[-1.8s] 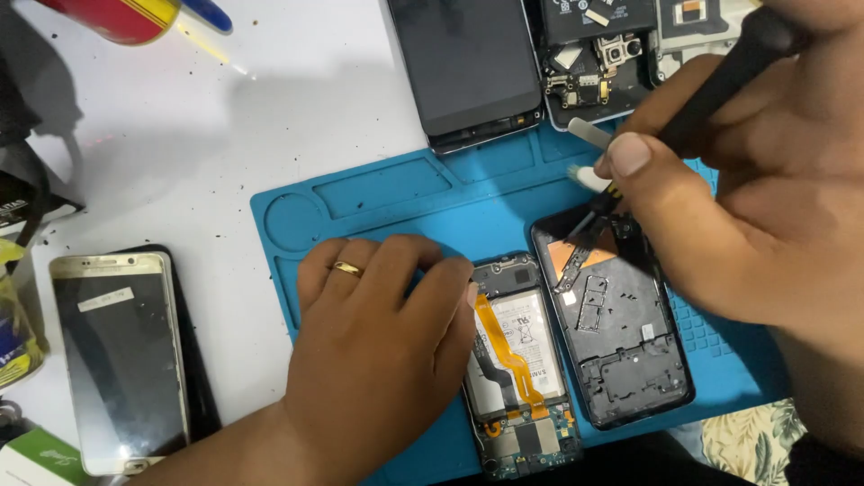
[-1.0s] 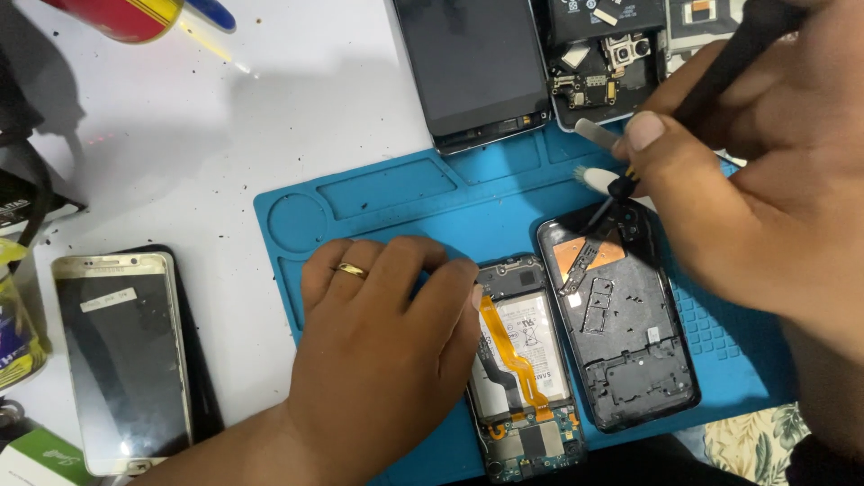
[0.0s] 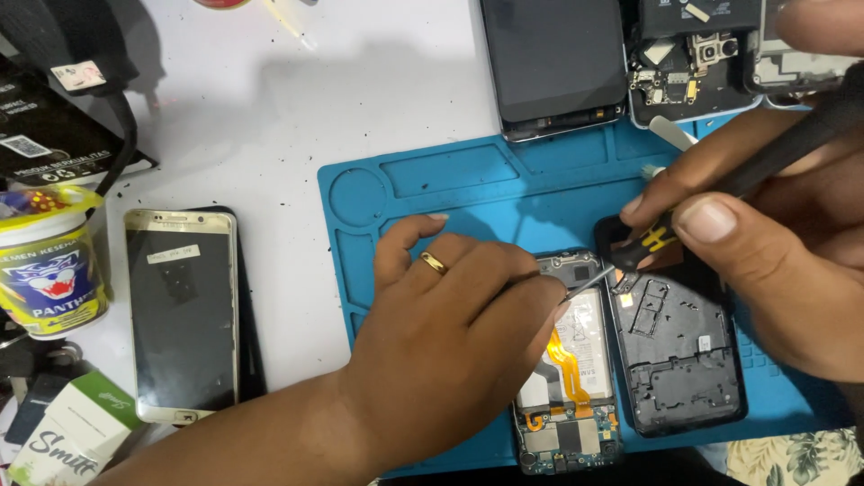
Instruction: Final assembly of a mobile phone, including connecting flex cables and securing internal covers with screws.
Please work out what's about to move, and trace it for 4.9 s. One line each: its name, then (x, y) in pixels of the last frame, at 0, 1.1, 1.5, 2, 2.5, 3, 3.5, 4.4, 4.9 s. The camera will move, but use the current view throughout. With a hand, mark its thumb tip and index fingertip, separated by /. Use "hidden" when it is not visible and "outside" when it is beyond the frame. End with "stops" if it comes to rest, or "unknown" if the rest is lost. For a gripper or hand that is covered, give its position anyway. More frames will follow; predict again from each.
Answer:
black precision screwdriver: (743, 182) (745, 207) (777, 205) (753, 214) (723, 239) (696, 262) (679, 274) (650, 292) (690, 306)
left hand: (544, 287)/(543, 311) (556, 296)/(543, 301) (545, 290)/(546, 281) stops
right hand: (693, 199)/(774, 10) (675, 229)/(643, 222) (702, 238)/(814, 49) (688, 276)/(741, 122) (675, 334)/(619, 269) (674, 273)/(613, 236) (662, 297)/(637, 261) (659, 332)/(641, 275) (640, 341)/(597, 279)

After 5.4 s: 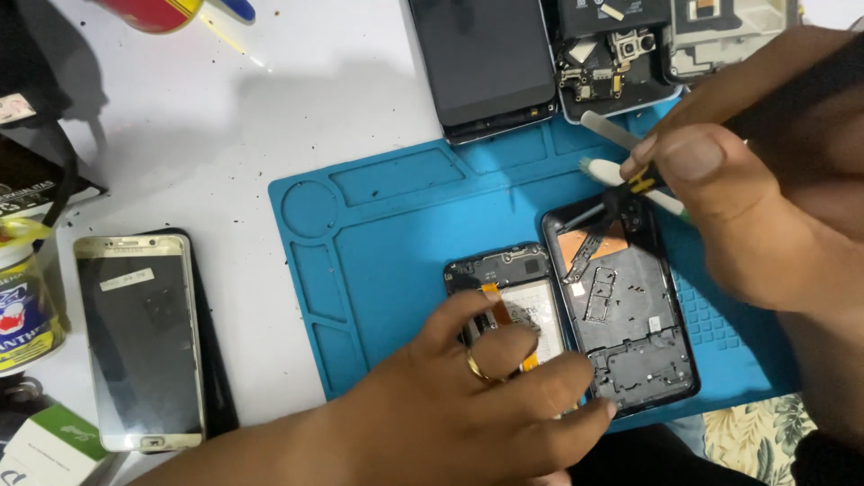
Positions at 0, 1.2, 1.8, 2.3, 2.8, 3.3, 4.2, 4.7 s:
black precision screwdriver: (749, 128) (760, 111) (660, 164) (667, 163) (749, 163) (678, 206) (675, 240) (687, 237)
opened phone with orange flex cable: (513, 344) (473, 349) (466, 313) (458, 305) (455, 309) stops
left hand: (581, 483)/(600, 411) (509, 389)/(469, 313) (480, 357)/(490, 331) (478, 361)/(501, 315) (519, 329)/(503, 270) (517, 310)/(498, 309) (510, 311)/(496, 317) (535, 335)/(494, 297)
right hand: (666, 144)/(640, 139) (668, 136)/(655, 124) (630, 193)/(610, 117) (632, 182)/(616, 112) (677, 160)/(642, 182) (630, 228)/(665, 101) (635, 271)/(673, 143) (622, 256)/(595, 218)

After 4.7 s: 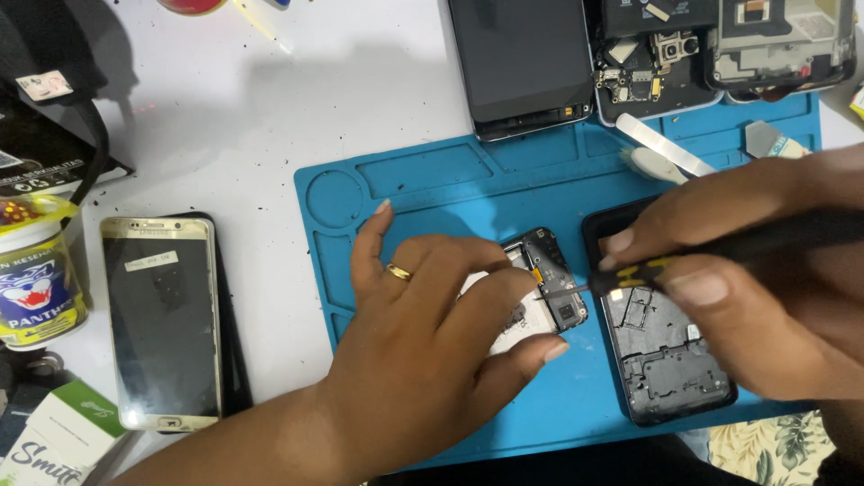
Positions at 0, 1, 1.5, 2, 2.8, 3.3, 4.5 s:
black precision screwdriver: (729, 248) (697, 218) (632, 245) (636, 235) (609, 238) (609, 242) (608, 269)
left hand: (562, 339)/(521, 299) (549, 370)/(546, 265) (553, 348)/(532, 275) (554, 346)/(528, 279) (555, 349)/(533, 281) (556, 352)/(531, 283) (556, 358)/(544, 280)
right hand: (660, 265)/(630, 223) (626, 254)/(618, 172) (624, 297)/(624, 216) (630, 276)/(594, 184) (621, 290)/(625, 220) (648, 306)/(631, 210) (648, 279)/(617, 219)

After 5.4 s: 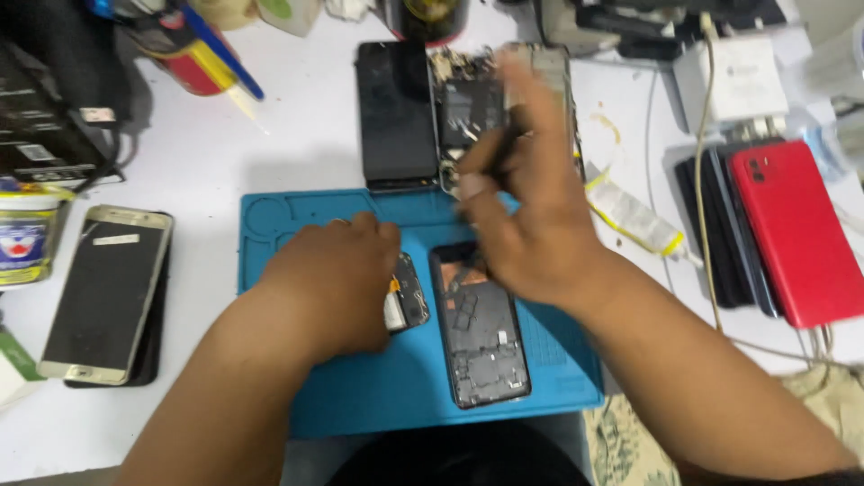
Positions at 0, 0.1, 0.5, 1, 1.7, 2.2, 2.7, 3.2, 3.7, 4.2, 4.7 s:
black precision screwdriver: (497, 159) (517, 145) (502, 147) (486, 229) (476, 234) (481, 237) (525, 234) (525, 253) (504, 274) (513, 282) (509, 283)
opened phone with orange flex cable: (358, 300) (357, 304) (379, 302) (380, 304) (382, 306) (379, 305) (377, 305) (380, 305) (381, 301) (384, 307) (380, 308)
small black cover strip: (463, 274) (463, 274) (463, 274) (463, 274) (463, 274) (463, 274) (463, 274) (463, 274) (485, 293) (492, 309) (492, 309)
left hand: (366, 325)/(381, 268) (371, 338)/(381, 274) (400, 333)/(401, 279) (397, 345)/(402, 272) (396, 357)/(398, 278) (396, 354)/(395, 279) (404, 346)/(403, 272) (408, 345)/(397, 275) (411, 341)/(409, 265) (412, 351)/(409, 273) (409, 351)/(402, 274)
right hand: (470, 178)/(507, 65) (502, 161)/(555, 45) (499, 163)/(487, 96) (485, 241)/(516, 251) (481, 242)/(517, 249) (486, 251)/(511, 251) (519, 245)/(524, 239) (523, 264)/(510, 246) (523, 276)/(530, 268) (523, 295)/(528, 276) (520, 296)/(515, 276)

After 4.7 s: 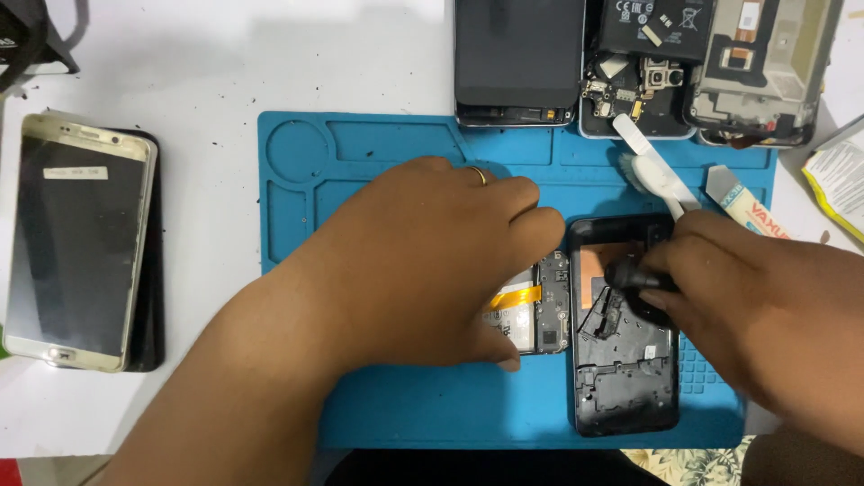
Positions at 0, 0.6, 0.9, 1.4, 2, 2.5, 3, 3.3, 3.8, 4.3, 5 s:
black precision screwdriver: (637, 277) (548, 287) (550, 314) (653, 265) (705, 254) (695, 268) (692, 275) (690, 285) (641, 328) (648, 314) (640, 316)
left hand: (498, 369)/(503, 266) (498, 372)/(499, 274) (499, 367)/(500, 271) (498, 367)/(514, 258) (486, 277)/(487, 269) (486, 271)/(490, 268) (485, 271)/(491, 265) (486, 271)/(489, 266) (486, 269)/(495, 267) (494, 273)/(516, 254) (483, 269)/(504, 259)
right hand: (653, 299)/(648, 267) (580, 298)/(560, 273) (575, 304)/(540, 288) (623, 258)/(590, 222) (659, 249)/(641, 232) (662, 266)/(702, 172) (660, 287)/(723, 182) (654, 294)/(721, 193) (628, 381)/(629, 312) (630, 352)/(622, 295) (610, 362)/(670, 302)

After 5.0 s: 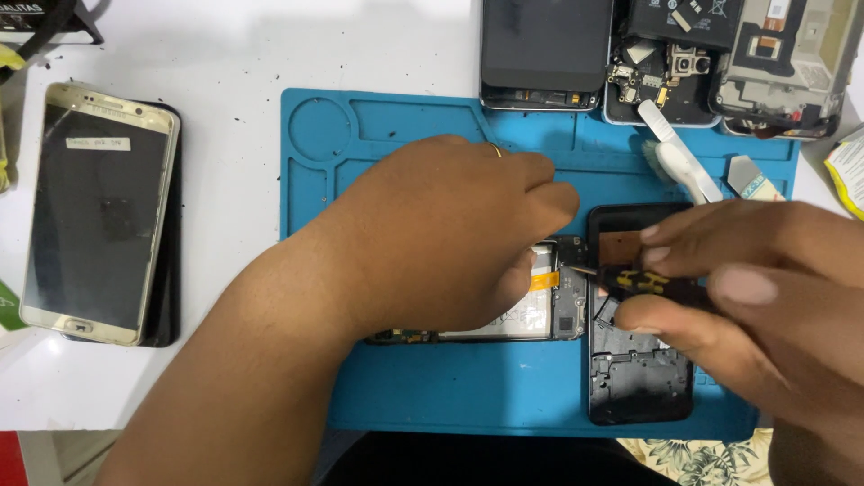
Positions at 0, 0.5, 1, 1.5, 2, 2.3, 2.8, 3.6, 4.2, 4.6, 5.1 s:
black precision screwdriver: (675, 289) (679, 290) (697, 278) (655, 287) (639, 290) (627, 287) (838, 163) (653, 305) (624, 285) (678, 262) (669, 258)
left hand: (508, 246)/(529, 237) (507, 242)/(525, 236) (520, 250)/(533, 231) (509, 244)/(526, 237) (518, 246)/(526, 242) (526, 249)/(527, 239) (525, 242)/(508, 242) (524, 239)/(524, 236) (525, 244)/(523, 238) (521, 244)/(516, 240) (528, 247)/(514, 239)
right hand: (638, 339)/(713, 270) (660, 348)/(724, 257) (701, 298)/(723, 217) (670, 312)/(609, 248) (650, 347)/(661, 279) (659, 368)/(670, 293) (825, 193)/(797, 120) (678, 323)/(681, 304) (658, 321)/(671, 288) (699, 277)/(701, 254) (674, 268)/(675, 239)

